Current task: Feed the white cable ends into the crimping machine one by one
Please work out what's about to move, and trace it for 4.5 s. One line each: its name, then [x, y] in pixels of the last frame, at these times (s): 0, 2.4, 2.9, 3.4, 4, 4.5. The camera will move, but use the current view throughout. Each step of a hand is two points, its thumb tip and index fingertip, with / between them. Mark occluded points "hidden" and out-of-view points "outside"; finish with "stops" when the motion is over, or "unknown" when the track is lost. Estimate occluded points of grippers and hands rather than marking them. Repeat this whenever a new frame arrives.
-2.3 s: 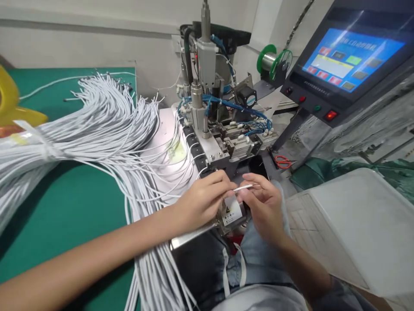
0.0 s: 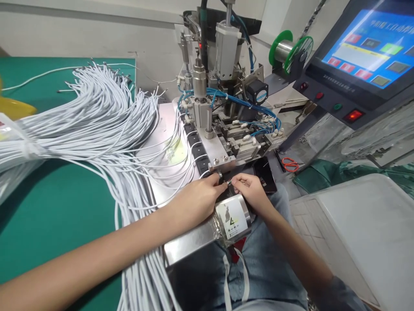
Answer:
white cable: [228, 183] [203, 181] stops

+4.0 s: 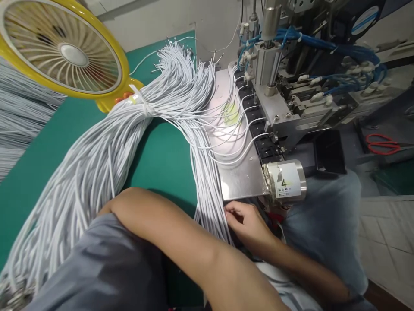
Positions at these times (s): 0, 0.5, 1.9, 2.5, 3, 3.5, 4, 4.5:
white cable: hidden [284, 232] [291, 137] [291, 139] [294, 135] [289, 133] [289, 138] [281, 141]
right hand: [228, 214]/[225, 221] [290, 196]/[284, 194] [294, 140]/[282, 143] [296, 133]/[289, 148] [299, 138]/[297, 126] [297, 132]/[293, 138] [298, 134]/[296, 140] [285, 142]/[283, 146]

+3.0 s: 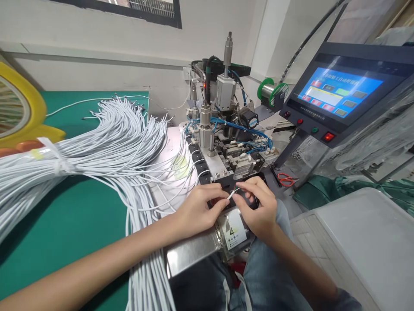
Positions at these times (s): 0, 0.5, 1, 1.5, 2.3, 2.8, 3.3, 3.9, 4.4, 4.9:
white cable: [232, 194] [229, 192] [230, 196] [228, 195] [228, 197] [228, 196] [229, 197] [229, 198] [223, 199] [215, 189]
left hand: [228, 198]/[231, 205] [225, 196]/[228, 203] [228, 200]/[231, 206] [222, 201]/[226, 203] [214, 206]/[226, 200] [215, 206]/[226, 200] [214, 205]/[226, 202] [216, 206]/[224, 204] [203, 211]/[206, 216] [203, 200]/[206, 204]
right hand: [237, 194]/[234, 185] [236, 188]/[234, 193] [236, 190]/[236, 195] [231, 193]/[231, 196] [229, 195]/[231, 199] [230, 191]/[231, 196] [231, 192]/[231, 197] [228, 193]/[232, 197] [238, 189]/[243, 199] [183, 308]/outside

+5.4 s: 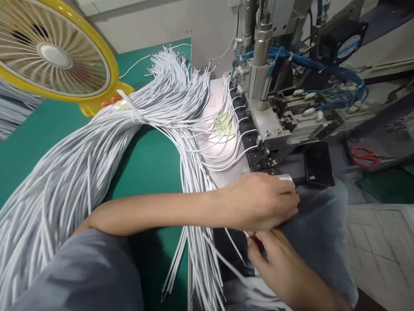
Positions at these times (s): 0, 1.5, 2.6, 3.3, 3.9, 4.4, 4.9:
white cable: [247, 235] [330, 198] [333, 198] [326, 191] [322, 191] [324, 191] [295, 165]
left hand: [294, 207]/[291, 202] [289, 199]/[295, 202] [298, 201]/[292, 207] [292, 195]/[290, 203] [289, 195]/[289, 202] [291, 196]/[292, 201] [275, 174]/[272, 179]
right hand: [256, 239]/[247, 240] [304, 197]/[300, 209] [301, 195]/[302, 188] [301, 189]/[308, 180] [299, 189]/[305, 184] [308, 187]/[308, 191] [289, 168]/[287, 173]

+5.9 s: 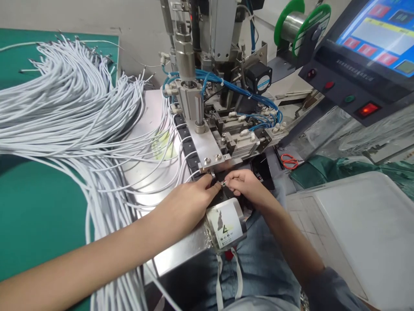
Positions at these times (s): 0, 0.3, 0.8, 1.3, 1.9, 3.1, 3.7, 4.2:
white cable: [221, 184] [221, 184] [215, 188] [197, 180] [191, 177] stops
white cable: hidden hidden hidden [171, 281] [248, 227] [232, 208] [234, 217] [233, 213]
left hand: [201, 199]/[219, 189] [199, 200]/[217, 191] [191, 204]/[197, 208] [186, 192]/[192, 192] [237, 233]/[252, 217] [225, 219]/[224, 222] [235, 224]/[229, 239] [232, 220]/[224, 234]
right hand: [226, 183]/[226, 187] [226, 180]/[225, 184] [223, 179]/[229, 188] [183, 302]/[190, 308] [240, 230]/[247, 228] [239, 214]/[239, 225] [238, 216]/[236, 223] [242, 213]/[241, 217]

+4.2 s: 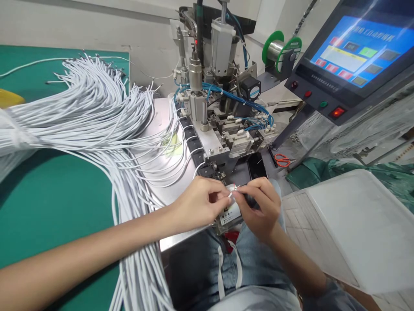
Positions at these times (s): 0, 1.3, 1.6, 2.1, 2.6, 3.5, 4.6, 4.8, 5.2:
white cable: [231, 194] [221, 174] [221, 174] [221, 174] [213, 178] [201, 173] [190, 152] stops
left hand: [230, 197]/[224, 209] [215, 181]/[222, 181] [209, 183]/[220, 180] [209, 184]/[219, 179] [196, 188]/[198, 194] [197, 182]/[201, 186] [226, 183]/[234, 185] [225, 185]/[235, 186] [219, 184]/[222, 190]
right hand: [238, 192]/[237, 193] [224, 174]/[226, 177] [223, 173]/[226, 178] [223, 172]/[225, 176] [238, 172]/[241, 182] [169, 278]/[167, 279] [236, 178]/[230, 181] [236, 179]/[230, 183] [232, 178]/[224, 180]

